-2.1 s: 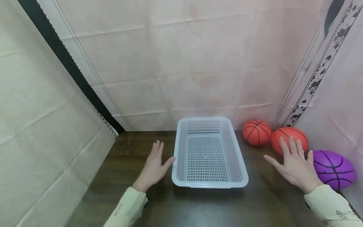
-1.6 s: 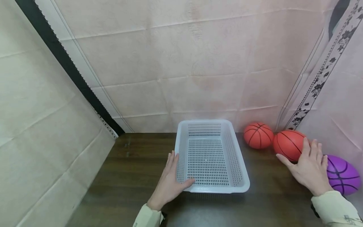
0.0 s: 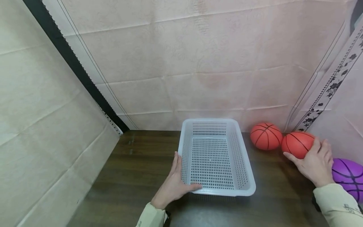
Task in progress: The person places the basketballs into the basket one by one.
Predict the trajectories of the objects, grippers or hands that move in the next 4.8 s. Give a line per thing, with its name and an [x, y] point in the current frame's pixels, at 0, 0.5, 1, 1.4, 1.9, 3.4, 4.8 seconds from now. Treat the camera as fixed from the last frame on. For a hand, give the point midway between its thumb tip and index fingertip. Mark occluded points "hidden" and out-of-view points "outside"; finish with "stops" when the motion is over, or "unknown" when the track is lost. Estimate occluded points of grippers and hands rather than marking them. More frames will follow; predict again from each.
orange basketball: [299, 146] [299, 146] [298, 148] [297, 149] [296, 150] [304, 146] [286, 141]
right hand: [300, 145] [298, 144] [299, 146] [297, 148] [295, 148] [304, 143] [287, 141]

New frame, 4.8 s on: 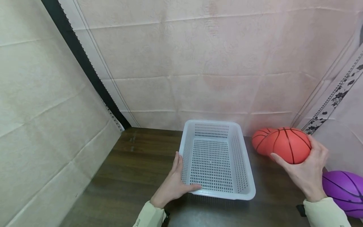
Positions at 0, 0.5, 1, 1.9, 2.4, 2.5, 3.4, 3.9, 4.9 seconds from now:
orange basketball: [289, 146] [280, 147] [272, 149] [264, 151] [257, 153] [256, 153] [242, 160] [237, 163] [228, 168]
right hand: [289, 146] [281, 147] [273, 149] [265, 152] [258, 154] [256, 155] [242, 161] [237, 164] [227, 168]

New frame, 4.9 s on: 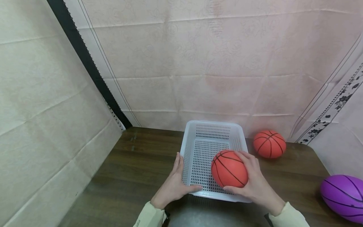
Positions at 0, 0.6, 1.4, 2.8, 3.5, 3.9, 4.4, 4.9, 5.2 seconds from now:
orange basketball: [230, 170] [227, 171] [225, 172] [219, 175] [206, 168] stops
right hand: [228, 169] [225, 170] [222, 172] [230, 167] [269, 158] [306, 154] [338, 159] [353, 165] [352, 169]

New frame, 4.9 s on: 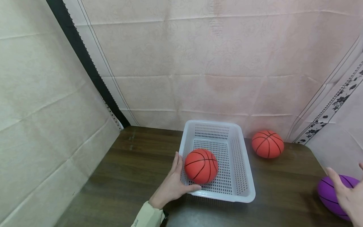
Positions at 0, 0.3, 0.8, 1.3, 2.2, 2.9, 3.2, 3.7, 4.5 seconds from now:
right hand: [350, 165] [349, 169] [346, 174] [345, 176] [346, 182] [344, 184] [344, 184] [344, 183] [344, 180]

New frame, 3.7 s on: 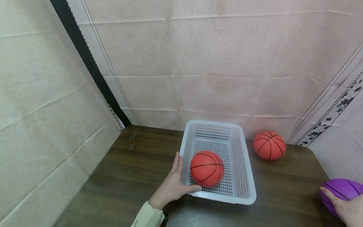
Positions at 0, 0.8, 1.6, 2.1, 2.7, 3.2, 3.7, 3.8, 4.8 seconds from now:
purple basketball: [343, 198] [342, 196] [332, 183] [323, 175] [311, 164] [301, 156] [291, 149] [289, 148] [272, 143]
right hand: [347, 187] [346, 184] [337, 173] [328, 167] [316, 158] [304, 148] [293, 141] [291, 140] [273, 135]

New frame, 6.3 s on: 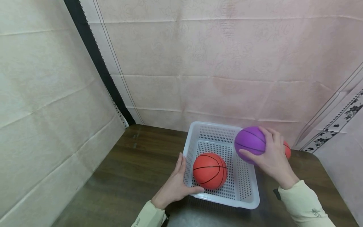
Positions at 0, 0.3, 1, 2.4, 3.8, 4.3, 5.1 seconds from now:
purple basketball: [252, 145] [248, 146] [240, 146] [232, 149] [226, 151] stops
right hand: [250, 139] [246, 140] [236, 141] [227, 146] [255, 146] [264, 146] [272, 148]

